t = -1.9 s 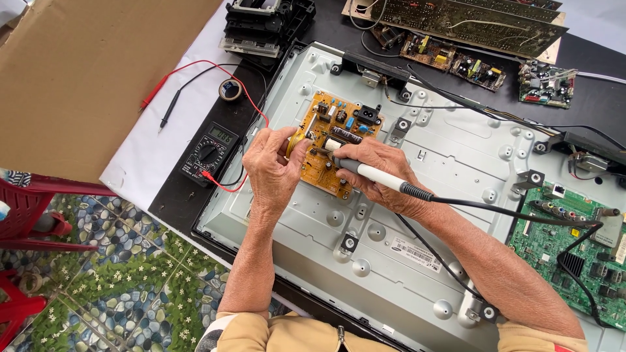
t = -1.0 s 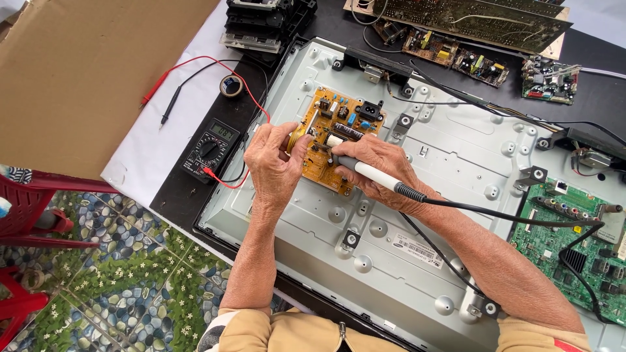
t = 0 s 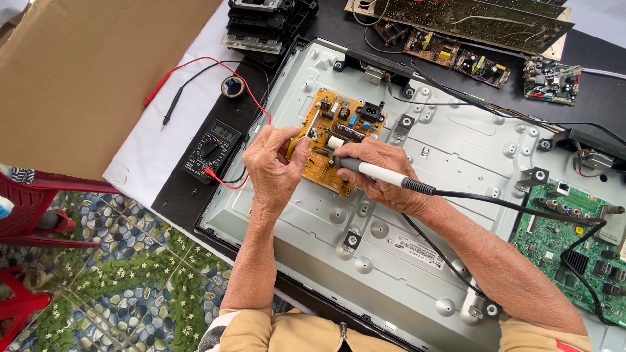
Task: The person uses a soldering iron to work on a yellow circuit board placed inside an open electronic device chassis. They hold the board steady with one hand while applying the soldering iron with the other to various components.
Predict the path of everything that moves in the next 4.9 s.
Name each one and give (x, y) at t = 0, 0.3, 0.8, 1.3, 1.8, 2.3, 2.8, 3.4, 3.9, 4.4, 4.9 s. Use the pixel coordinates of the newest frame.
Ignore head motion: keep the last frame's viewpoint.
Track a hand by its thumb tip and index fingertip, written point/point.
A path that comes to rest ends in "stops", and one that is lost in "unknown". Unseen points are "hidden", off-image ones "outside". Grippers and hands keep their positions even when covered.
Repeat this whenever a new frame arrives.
left hand: (308, 136)/(301, 132) (307, 136)/(299, 133) (304, 136)/(298, 131) (305, 136)/(297, 130) (305, 134)/(295, 129) (306, 135)/(296, 129) (302, 134)/(294, 126) stops

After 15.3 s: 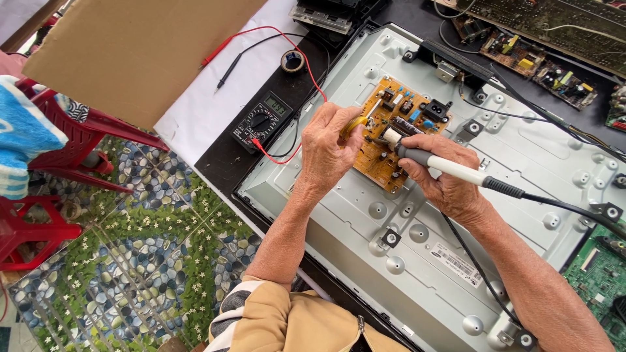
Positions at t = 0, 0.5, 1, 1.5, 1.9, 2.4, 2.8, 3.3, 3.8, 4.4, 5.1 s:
left hand: (360, 124)/(361, 111) (358, 125)/(361, 113) (360, 126)/(363, 114) (361, 127)/(364, 115) (362, 127)/(365, 116) (362, 127)/(365, 117) (362, 126)/(366, 116) (362, 125)/(365, 115) (361, 125)/(364, 116) (365, 127)/(368, 117) (368, 129)/(372, 119)

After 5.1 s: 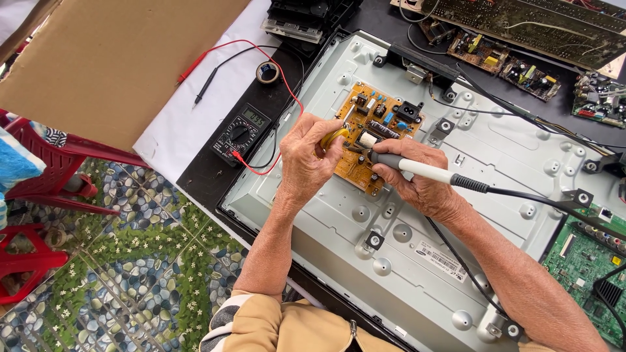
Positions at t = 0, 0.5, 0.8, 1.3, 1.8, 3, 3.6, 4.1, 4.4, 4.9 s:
white and grey soldering iron: (416, 167) (422, 166) (422, 166) (420, 165) (419, 160) (477, 137) (440, 152) stops
yellow solder wire spool: (333, 138) (330, 142) (328, 143) hidden hidden (357, 151) hidden hidden hidden hidden
left hand: (341, 136)/(343, 126) (344, 136)/(347, 128) (341, 134)/(345, 127) (336, 133)/(341, 127) (336, 131)/(339, 125) (357, 145)/(362, 137) (367, 150)/(375, 145) stops
right hand: (374, 160)/(375, 143) (376, 158)/(377, 142) (376, 157)/(377, 141) (374, 158)/(376, 142) (376, 154)/(376, 140) (421, 135)/(421, 128) (399, 153)/(401, 146) stops

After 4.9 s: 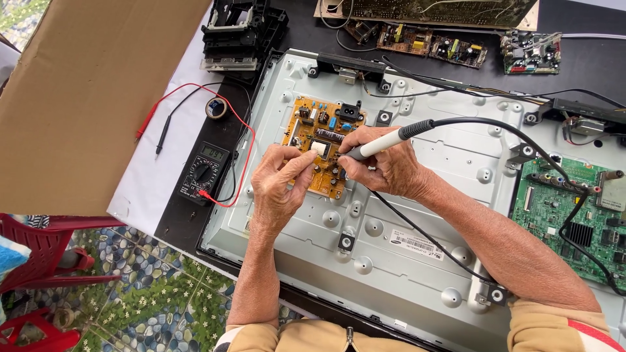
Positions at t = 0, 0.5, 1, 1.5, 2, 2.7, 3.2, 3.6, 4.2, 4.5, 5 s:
white and grey soldering iron: (378, 145) (378, 142) (380, 134) (382, 129) (382, 128) (385, 124) (418, 115) (429, 135) (426, 136) stops
yellow solder wire spool: hidden hidden hidden (321, 151) (314, 149) (320, 150) (330, 143) (344, 136) (337, 132) stops
left hand: (312, 160)/(316, 153) (310, 160)/(316, 152) (313, 159)/(317, 150) (331, 147)/(339, 136) (314, 141)/(321, 136) (319, 144)/(326, 142) (325, 140)/(332, 138) (340, 128)/(349, 127) (335, 128)/(345, 128) stops
right hand: (340, 154)/(343, 150) (340, 153)/(343, 149) (342, 145)/(343, 141) (344, 142)/(344, 138) (343, 141)/(343, 136) (344, 137)/(345, 136) (374, 128)/(374, 126) (386, 138)/(389, 132) (384, 139)/(387, 131) stops

